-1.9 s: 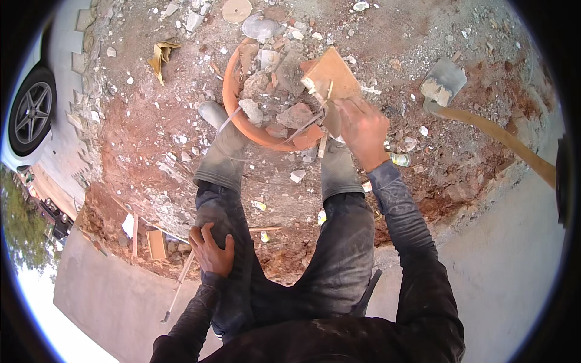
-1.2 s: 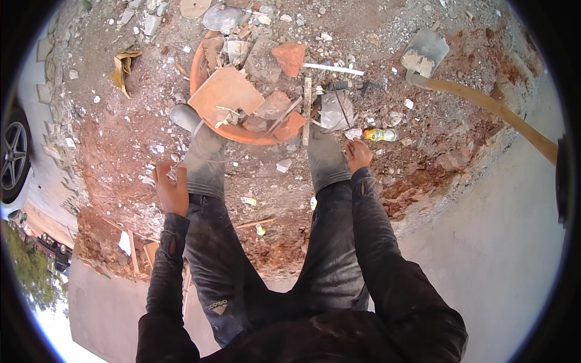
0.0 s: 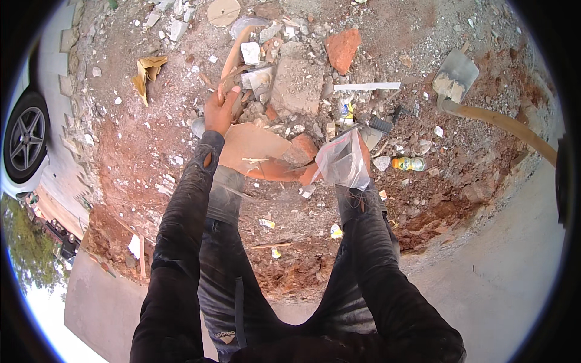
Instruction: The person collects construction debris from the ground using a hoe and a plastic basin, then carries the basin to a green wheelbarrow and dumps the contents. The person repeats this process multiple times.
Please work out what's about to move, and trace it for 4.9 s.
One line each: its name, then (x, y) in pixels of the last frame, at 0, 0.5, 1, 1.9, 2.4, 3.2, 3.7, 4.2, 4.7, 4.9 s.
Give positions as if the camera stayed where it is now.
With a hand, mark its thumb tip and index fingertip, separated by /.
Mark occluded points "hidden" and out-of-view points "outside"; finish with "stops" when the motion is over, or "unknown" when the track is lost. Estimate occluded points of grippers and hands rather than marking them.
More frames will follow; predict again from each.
orange plastic basin: (286, 116) outside hidden (87, 335) (66, 302) (39, 250) (39, 226) (40, 219) (45, 222) (47, 224)
flat terracotta tile piece: (257, 150) (168, 320) outside (109, 339) (81, 306) (50, 253) (48, 228) (48, 220) (52, 223) (54, 225)
clear zip bag with wires: (343, 162) (363, 297) (114, 349) (84, 307) (64, 285) (42, 231) (42, 205) (44, 201) (48, 207) (50, 210)
left hand: (237, 87)/(234, 89) (97, 258)/(111, 234) outside/(102, 355) (126, 334)/(131, 332) (97, 303)/(99, 303) (55, 257)/(57, 256) (48, 232)/(50, 233) (48, 224)/(50, 225) (53, 227)/(54, 228) (55, 229)/(56, 230)
right hand: (357, 134)/(346, 132) (393, 260)/(363, 247) (85, 341)/(88, 329) (75, 303)/(79, 301) (59, 282)/(60, 282) (39, 230)/(40, 229) (40, 205)/(41, 205) (41, 200)/(42, 200) (46, 206)/(48, 206) (48, 210)/(50, 210)

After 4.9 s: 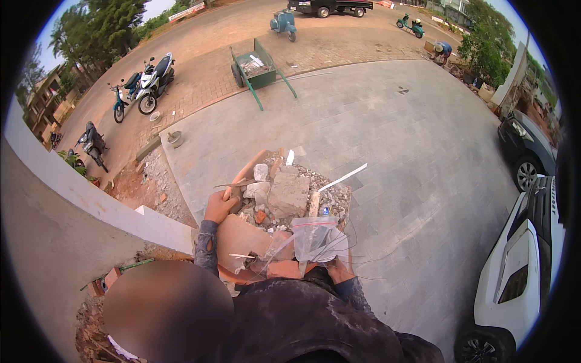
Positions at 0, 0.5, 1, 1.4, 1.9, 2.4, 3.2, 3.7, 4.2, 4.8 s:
orange plastic basin: (281, 219) (280, 133) (277, 94) (279, 78) (266, 60) (263, 54) (258, 68) (266, 71) (271, 70) (266, 76)
flat terracotta tile piece: (242, 243) (263, 152) (268, 101) (273, 84) (259, 64) (257, 56) (250, 65) hidden hidden hidden
clear zip bag with wires: (318, 240) (315, 138) (305, 91) (299, 73) (277, 59) (271, 51) hidden hidden hidden hidden
left hand: (237, 198)/(232, 200) (256, 122)/(251, 125) (260, 83)/(256, 86) (263, 70)/(260, 73) (251, 60)/(249, 62) (249, 56)/(248, 58) (243, 74)/(245, 74) (250, 75)/(251, 77) (248, 75)/(249, 80) (280, 87)/(283, 91)
right hand: (327, 246)/(321, 244) (327, 139)/(323, 140) (312, 92)/(308, 95) (303, 76)/(302, 79) (283, 58)/(282, 59) (276, 49)/(274, 51) (269, 57)/(268, 60) (277, 64)/(276, 65) (274, 66)/(274, 68) (268, 72)/(269, 73)

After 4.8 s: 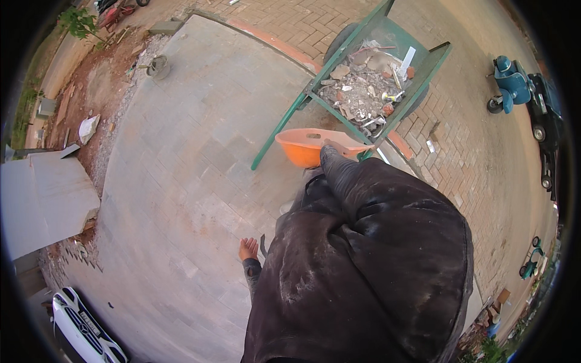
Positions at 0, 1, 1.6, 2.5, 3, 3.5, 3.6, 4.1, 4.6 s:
orange plastic basin: (316, 147) (179, 182) (124, 211) (93, 252) (73, 257) (63, 250) (60, 253) (49, 246) (43, 237)
left hand: (240, 238)/(247, 237) (189, 270)/(204, 266) (134, 279)/(140, 278) (109, 302)/(112, 301) (88, 300)/(90, 299) (77, 297)/(79, 297) (75, 297)/(77, 297) (62, 279)/(63, 279) (50, 268)/(51, 268)
right hand: (331, 144)/(333, 147) (167, 179)/(174, 178) (115, 193)/(119, 195) (84, 244)/(86, 245) (66, 251)/(68, 252) (58, 248)/(60, 249) (54, 249)/(56, 250) (44, 242)/(45, 242) (38, 234)/(39, 234)

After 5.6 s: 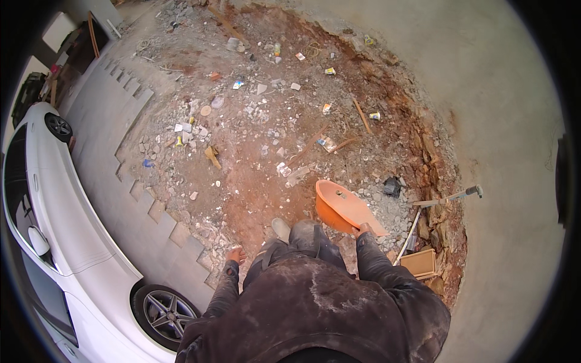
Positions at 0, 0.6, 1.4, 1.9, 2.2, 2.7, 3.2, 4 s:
orange plastic basin: (345, 208) hidden hidden hidden (314, 204) stops
hoe with wooden handle: (224, 25) (224, 25) (224, 25) (216, 25) (246, 53) (241, 27) (255, 39) (251, 41)
left hand: (239, 247)/(241, 247) (230, 60)/(232, 62) unknown
right hand: (352, 228)/(358, 228) (371, 138)/(366, 139) (280, 20)/(281, 23) (277, 8)/(281, 10) (254, 11)/(260, 16) (234, 8)/(236, 9) (247, 12)/(248, 13) (244, 20)/(246, 21)

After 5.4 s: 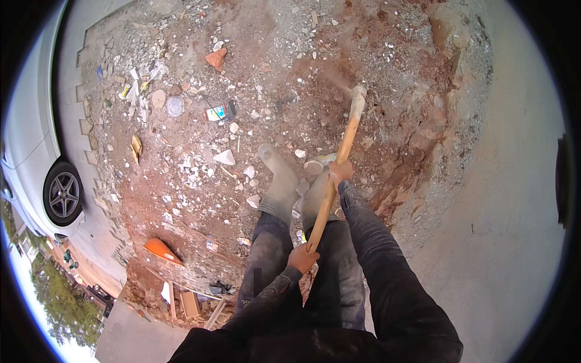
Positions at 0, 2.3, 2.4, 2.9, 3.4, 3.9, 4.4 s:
hoe with wooden handle: (343, 154) (296, 182) (289, 178) (173, 112) (273, 174) (158, 89) (235, 152)
red brick fragment: (216, 59) (283, 134) (282, 160) (282, 160) (282, 160) (282, 160) hidden
round tan disc: (159, 98) (159, 98) (159, 98) (159, 98) (217, 156) (207, 158) (207, 158)
left hand: (318, 254)/(312, 248) (280, 283)/(275, 276) (276, 283)/(271, 277) (207, 177)/(202, 174) (277, 281)/(273, 275) (184, 153)/(181, 150) (240, 254)/(236, 248)
right hand: (331, 161)/(333, 167) (275, 208)/(280, 206) (264, 209)/(270, 204) (173, 120)/(180, 117) (252, 202)/(257, 202) (160, 92)/(164, 93) (221, 173)/(226, 176)

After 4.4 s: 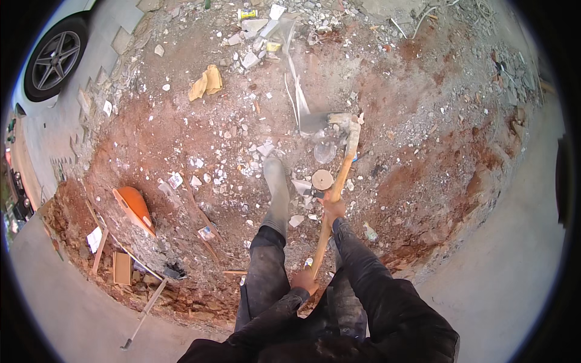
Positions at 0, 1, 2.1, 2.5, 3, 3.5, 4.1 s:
hoe with wooden handle: (339, 186) (305, 120) (264, 67) (305, 144) (253, 106) (290, 152) (360, 192)
crumpled brown paper: (205, 83) (205, 83) (205, 83) (205, 83) (205, 83) (252, 113) (337, 184)
yellow plastic cup: (248, 15) (248, 15) (253, 23) (267, 96) (279, 152) (290, 204) (290, 204)
left hand: (317, 280)/(308, 272) (324, 220)/(316, 213) (267, 153)/(262, 149) (321, 253)/(312, 246) (295, 212)/(283, 207) (325, 247)/(319, 242) (315, 273)/(309, 266)
right hand: (325, 199)/(327, 204) (304, 133)/(311, 135) (257, 82)/(262, 81) (302, 167)/(308, 164) (246, 130)/(252, 125) (290, 165)/(297, 164) (343, 203)/(347, 199)

